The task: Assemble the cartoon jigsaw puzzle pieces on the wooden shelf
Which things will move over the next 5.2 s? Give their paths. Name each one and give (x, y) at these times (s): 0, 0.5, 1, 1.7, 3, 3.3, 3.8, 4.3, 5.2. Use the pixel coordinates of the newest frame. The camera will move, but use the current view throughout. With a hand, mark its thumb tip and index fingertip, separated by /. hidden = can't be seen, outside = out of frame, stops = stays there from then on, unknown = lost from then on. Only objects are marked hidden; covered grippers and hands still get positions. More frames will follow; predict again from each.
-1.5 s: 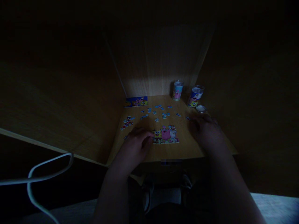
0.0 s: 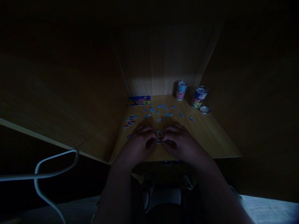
partly assembled cartoon puzzle: (160, 135) (167, 135) stops
left hand: (154, 141)/(158, 143) (156, 140)/(163, 140) (162, 143)/(163, 142) (163, 143)/(164, 145) (162, 141)/(165, 139) stops
right hand: (164, 142)/(163, 144) (172, 130)/(168, 132) (171, 133)/(170, 134) (170, 134)/(170, 135) (170, 132)/(167, 127) (171, 133)/(167, 127) (180, 128)/(174, 123) (178, 129)/(173, 126) (174, 131)/(168, 128)

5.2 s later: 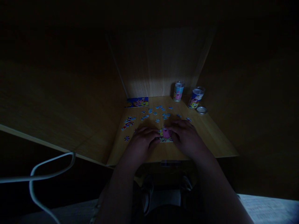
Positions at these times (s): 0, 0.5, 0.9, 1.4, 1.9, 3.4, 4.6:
left hand: (159, 141)/(162, 139) (124, 140)/(130, 139) (125, 141)/(129, 140) (142, 135)/(135, 124) (145, 135)/(136, 123) (154, 136)/(159, 135) (154, 136)/(158, 135)
right hand: (172, 132)/(166, 129) (174, 129)/(169, 126) (174, 130)/(170, 127) (174, 130)/(170, 129) (184, 128)/(182, 122) (186, 128)/(185, 120) (184, 128)/(186, 121)

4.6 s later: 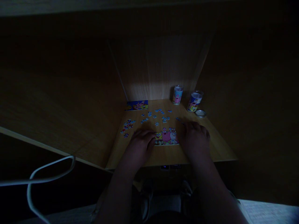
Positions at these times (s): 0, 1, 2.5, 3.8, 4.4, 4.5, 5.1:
left hand: (154, 140)/(158, 139) (141, 135)/(145, 131) (151, 138)/(152, 133) (151, 138)/(151, 140) (150, 137)/(150, 138) stops
right hand: (184, 131)/(185, 124) (184, 131)/(186, 124) (183, 130)/(186, 126) (183, 130)/(185, 131) (181, 127)/(179, 126) (181, 128)/(178, 128) (178, 133)/(176, 132)

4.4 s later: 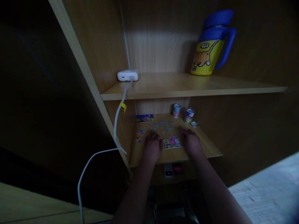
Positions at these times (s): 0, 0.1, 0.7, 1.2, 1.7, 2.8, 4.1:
left hand: (161, 142)/(161, 143) (161, 142)/(161, 143) (161, 142)/(162, 142) (163, 144)/(163, 144) (166, 147)/(168, 146) (162, 150)/(164, 149) (162, 151)/(158, 162)
right hand: (183, 134)/(180, 133) (183, 134)/(180, 135) (182, 137)/(179, 137) (181, 138)/(180, 137) (179, 139)/(178, 139) (176, 143)/(172, 144) (180, 141)/(176, 143)

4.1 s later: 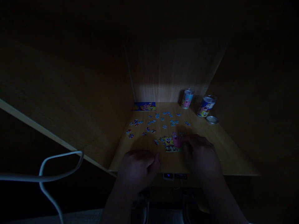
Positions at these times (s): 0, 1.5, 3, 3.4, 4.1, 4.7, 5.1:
left hand: (156, 155)/(149, 170) (157, 154)/(152, 165) stops

